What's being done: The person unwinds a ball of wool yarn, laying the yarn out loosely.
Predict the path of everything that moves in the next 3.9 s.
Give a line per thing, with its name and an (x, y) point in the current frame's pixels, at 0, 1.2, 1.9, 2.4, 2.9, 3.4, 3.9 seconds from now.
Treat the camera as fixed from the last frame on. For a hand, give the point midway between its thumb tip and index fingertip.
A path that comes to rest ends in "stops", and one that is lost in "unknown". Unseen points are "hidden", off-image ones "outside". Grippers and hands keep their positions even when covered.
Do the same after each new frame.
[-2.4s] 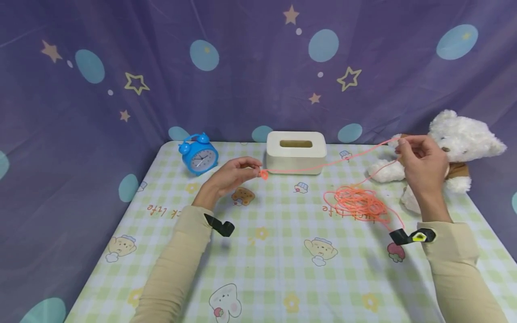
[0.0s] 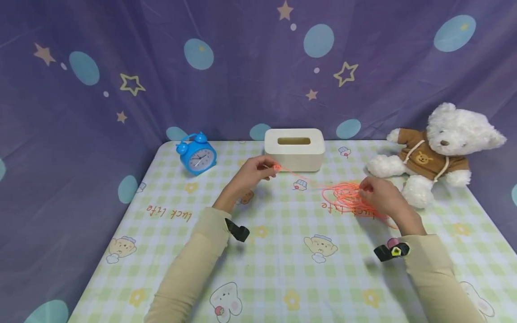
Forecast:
orange wool yarn: (347, 196) (359, 195) (347, 197) (346, 195) (349, 196) (345, 196) (343, 196)
left hand: (274, 168) (270, 160) (263, 156) (253, 157) (247, 160) (249, 176) (244, 184)
right hand: (353, 190) (294, 183) (312, 175) (330, 173) (345, 173) (338, 182) (338, 186)

